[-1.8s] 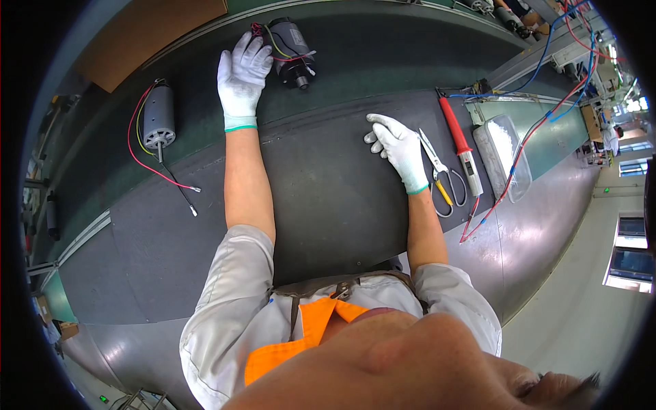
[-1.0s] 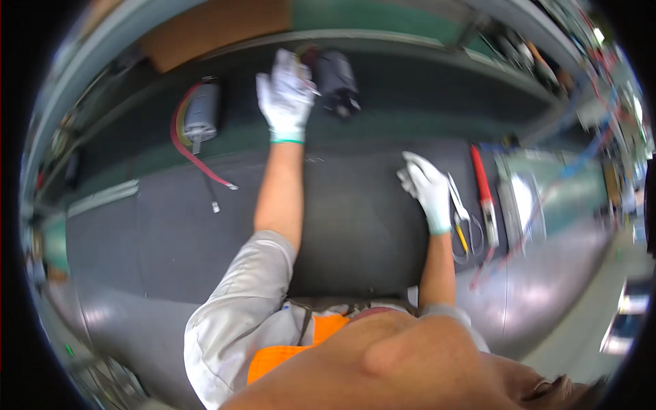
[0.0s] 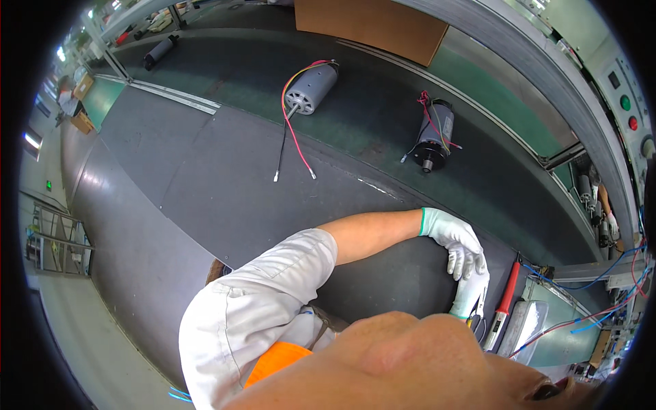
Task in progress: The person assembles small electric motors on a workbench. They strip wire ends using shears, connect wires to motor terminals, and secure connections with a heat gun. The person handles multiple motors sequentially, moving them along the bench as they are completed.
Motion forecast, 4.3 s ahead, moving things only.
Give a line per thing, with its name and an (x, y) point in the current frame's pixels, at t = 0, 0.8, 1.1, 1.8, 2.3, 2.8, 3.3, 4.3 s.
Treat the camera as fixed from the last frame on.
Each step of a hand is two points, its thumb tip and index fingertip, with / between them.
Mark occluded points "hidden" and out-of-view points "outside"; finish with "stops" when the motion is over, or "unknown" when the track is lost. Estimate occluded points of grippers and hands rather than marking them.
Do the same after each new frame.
left hand: (479, 253)/(478, 273) (483, 251)/(481, 271) (483, 251)/(482, 270) (486, 252)/(484, 271) (486, 255)/(484, 271) (491, 222)/(497, 240) (486, 209)/(496, 224) (494, 220)/(504, 229)

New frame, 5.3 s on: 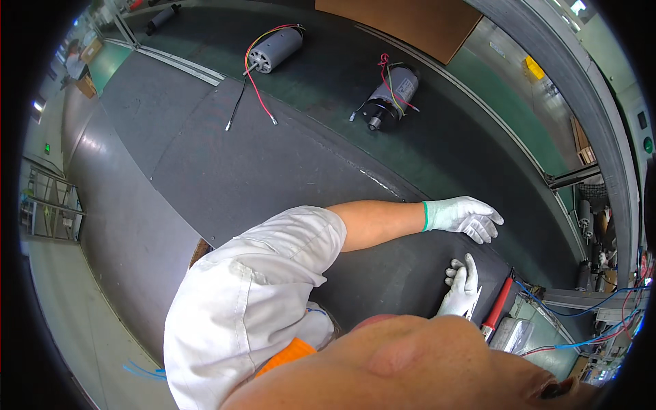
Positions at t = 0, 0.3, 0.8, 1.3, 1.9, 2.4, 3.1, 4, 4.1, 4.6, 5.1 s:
left hand: (491, 210)/(500, 222) (492, 209)/(499, 223) (492, 210)/(499, 223) (491, 211)/(500, 224) (493, 212)/(501, 225) (488, 205)/(497, 219) (477, 232)/(485, 234) (453, 282)/(463, 274) stops

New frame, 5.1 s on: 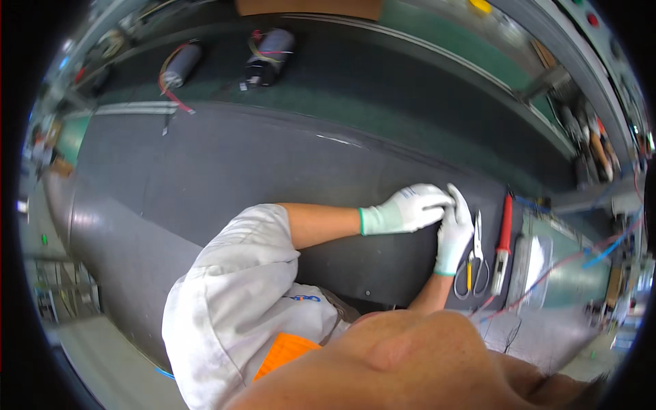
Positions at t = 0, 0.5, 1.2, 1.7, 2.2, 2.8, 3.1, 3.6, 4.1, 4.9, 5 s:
left hand: (437, 212)/(446, 201) (428, 209)/(440, 199) (433, 207)/(444, 197) (433, 205)/(445, 197) (443, 214)/(452, 206) (443, 217)/(452, 211) (437, 214)/(448, 205) (438, 220)/(448, 212) stops
right hand: (448, 204)/(448, 186) (440, 205)/(440, 185) (441, 202)/(443, 184) (456, 191)/(459, 178) (503, 197)/(516, 199) (522, 294)/(532, 284) (530, 327)/(537, 320) (513, 253)/(518, 238) (495, 235)/(497, 222) (472, 229)/(475, 217) (473, 228)/(476, 216)

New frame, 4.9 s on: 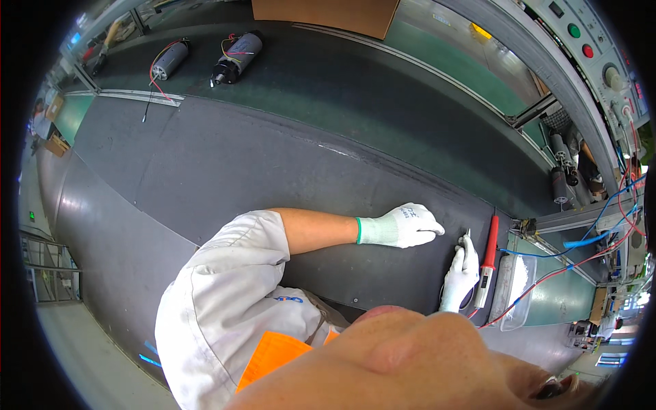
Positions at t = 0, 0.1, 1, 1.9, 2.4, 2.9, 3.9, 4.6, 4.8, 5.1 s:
scissors with yellow grip: (464, 270) (464, 269) (476, 266) (477, 264) (476, 264) (473, 249) stops
grey cylindrical motor with wires: (559, 186) (559, 186) (559, 186) (559, 186) (559, 186) (559, 186) (549, 171) (531, 172) (496, 152) (447, 182)
left hand: (430, 237)/(439, 232) (430, 237)/(439, 232) (430, 237)/(439, 233) (430, 237)/(440, 233) (431, 234)/(439, 231) (472, 185)/(475, 180) (465, 202)/(475, 190) (460, 198)/(467, 188) (446, 170)/(451, 157) (430, 161)/(427, 154)
right hand: (461, 249)/(464, 237) (462, 249)/(466, 237) (474, 243)/(477, 231) (474, 243)/(476, 232) (473, 243)/(476, 232) (493, 204)/(497, 190) (553, 172)/(564, 189) (518, 171)/(520, 170) (488, 156)/(500, 155) (440, 215)/(462, 191)

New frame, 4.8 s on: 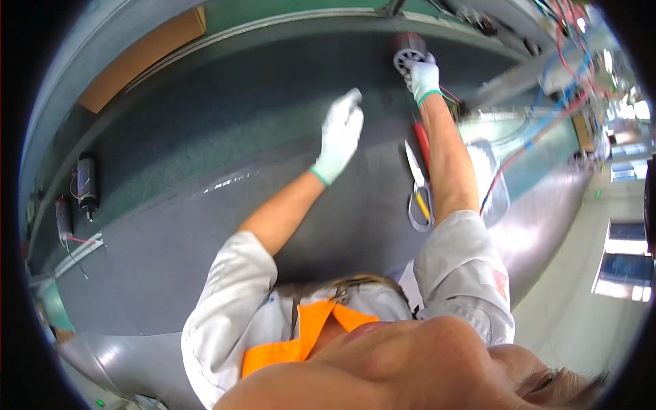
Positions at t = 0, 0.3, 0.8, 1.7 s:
grey cylindrical motor with wires: (410, 54) (343, 154) (279, 264) (291, 234)
left hand: (357, 111)/(355, 94) (331, 117)/(327, 107) (228, 255)/(239, 240) (272, 157)/(263, 186)
right hand: (406, 61)/(419, 52) (369, 172)/(384, 128) (310, 253)/(294, 225) (211, 299)/(192, 286)

